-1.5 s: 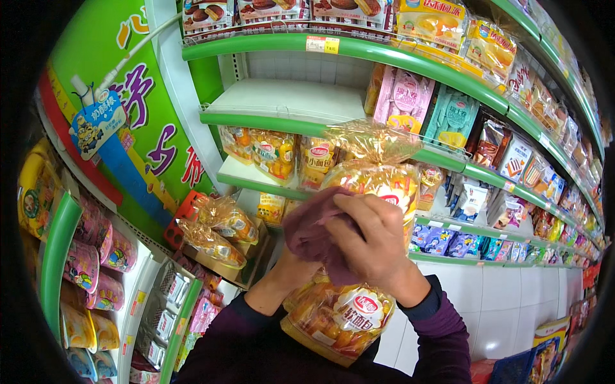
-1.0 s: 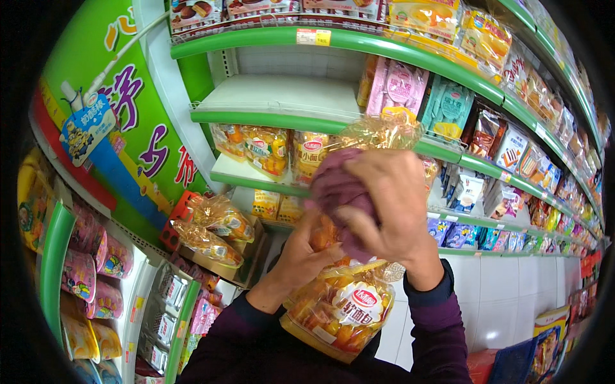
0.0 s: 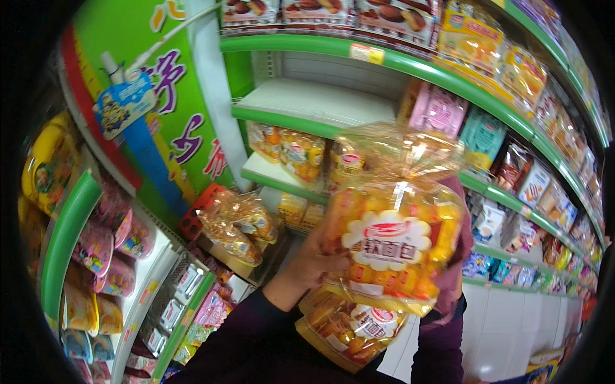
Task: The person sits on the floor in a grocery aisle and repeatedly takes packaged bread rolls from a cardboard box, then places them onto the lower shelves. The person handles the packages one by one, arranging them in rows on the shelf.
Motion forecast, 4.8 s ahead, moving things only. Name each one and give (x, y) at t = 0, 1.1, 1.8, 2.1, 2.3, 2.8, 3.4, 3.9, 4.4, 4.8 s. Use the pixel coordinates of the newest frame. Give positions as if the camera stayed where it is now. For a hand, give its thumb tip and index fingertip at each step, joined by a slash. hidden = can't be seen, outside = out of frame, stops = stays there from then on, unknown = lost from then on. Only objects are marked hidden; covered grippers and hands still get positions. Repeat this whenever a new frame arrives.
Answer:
purple cleaning cloth: (454, 264) (413, 295) (394, 259) (372, 240) (356, 226) (315, 190) (243, 109) (273, 85) (343, 97) (357, 111)
yellow bag of soft bread: (392, 235) (376, 224) (326, 234) (363, 233) (353, 224) (376, 218) (386, 231) hidden hidden hidden
left hand: (353, 263)/(352, 205) (351, 260)/(353, 233) (310, 268)/(328, 242) (325, 270)/(348, 244) (326, 259)/(342, 234) (281, 192)/(310, 187) (246, 95)/(247, 89) (275, 86)/(276, 78) (345, 102)/(353, 93) (350, 116)/(360, 112)
right hand: (447, 215)/(442, 207) (407, 252)/(402, 231) (385, 224)/(390, 212) (374, 237)/(374, 218) (394, 233)/(381, 223) (414, 257)/(411, 218) (407, 267)/(402, 244) unknown

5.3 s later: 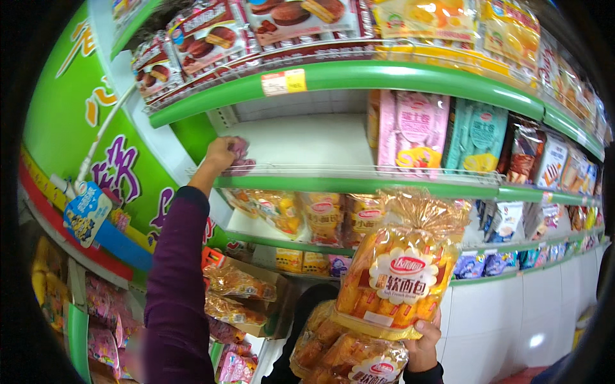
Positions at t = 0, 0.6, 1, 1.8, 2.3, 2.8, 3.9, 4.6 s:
purple cleaning cloth: (238, 156) (350, 158) stops
yellow bag of soft bread: (399, 274) (453, 287) (454, 285) (230, 136) (223, 120) (226, 118) (228, 106) (228, 114)
left hand: (240, 153)/(243, 145) (360, 177)/(360, 135) (401, 326)/(396, 253) (211, 144)/(215, 145) (206, 131)/(205, 122) (230, 138)/(205, 120) (246, 117)/(211, 102) (246, 128)/(232, 118)
right hand: (418, 323)/(423, 280) (461, 339)/(468, 296) (461, 342)/(474, 286) (418, 303)/(417, 291) (401, 307)/(398, 299) (397, 302)/(394, 294) (400, 302)/(398, 296) (404, 309)/(395, 302)

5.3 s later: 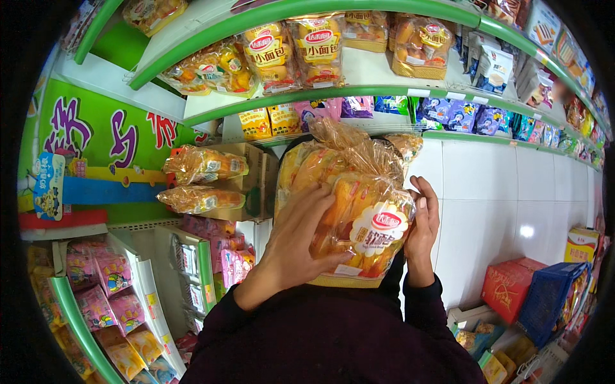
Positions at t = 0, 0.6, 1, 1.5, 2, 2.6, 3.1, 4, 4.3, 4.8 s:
yellow bag of soft bread: (363, 228) (368, 239) (381, 203) (349, 159) (325, 156) (251, 166) (287, 140) (160, 20) (161, 26) (144, 33)
left hand: (344, 253)/(330, 197) (335, 263)/(321, 205) (341, 255)/(317, 191) (301, 216)/(276, 168) (318, 238)/(256, 154) (219, 206)/(248, 173) (240, 185)/(229, 153) (134, 34)/(138, 31) (137, 38)/(132, 33) (149, 37)/(116, 50)
right hand: (422, 197)/(419, 179) (403, 252)/(423, 200) (460, 211)/(445, 157) (373, 224)/(395, 158) (327, 239)/(348, 187) (301, 236)/(287, 213) (347, 192)/(334, 149) (370, 191)/(365, 177) (377, 167)/(373, 161) (378, 182)/(376, 177)

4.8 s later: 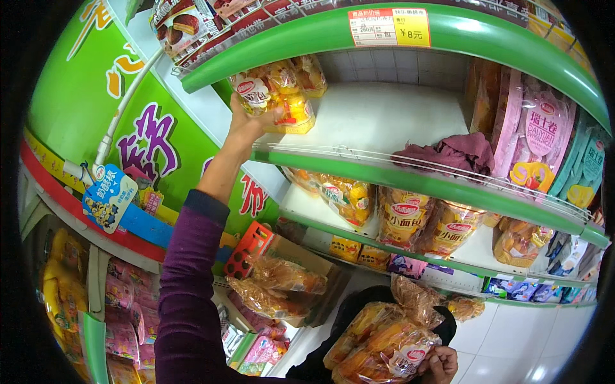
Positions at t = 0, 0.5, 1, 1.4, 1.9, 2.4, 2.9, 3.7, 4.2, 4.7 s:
yellow bag of soft bread: (274, 96) (297, 81) (307, 78) (299, 77) (292, 83) (292, 83) (292, 83) (292, 83) hidden hidden
yellow bag of soft bread: (386, 355) (386, 355) (386, 355) (386, 355) (386, 355) (390, 364) (398, 367) (338, 228) (291, 104) (291, 102)
left hand: (280, 110)/(237, 95) (305, 91)/(274, 77) (308, 65)/(267, 48) (290, 75)/(254, 54) (381, 320)/(386, 289) (367, 378)/(368, 338) (360, 375)/(364, 339) (282, 249)/(297, 229) (251, 112)/(255, 107) (254, 98)/(258, 95)
right hand: (436, 356)/(436, 349) (432, 358)/(433, 354) (434, 358)/(434, 354) (431, 367)/(432, 358) (439, 367)/(450, 354) (427, 379)/(449, 358) outside/(429, 369) (427, 356)/(440, 332) (423, 344)/(430, 333) (418, 346)/(424, 337)

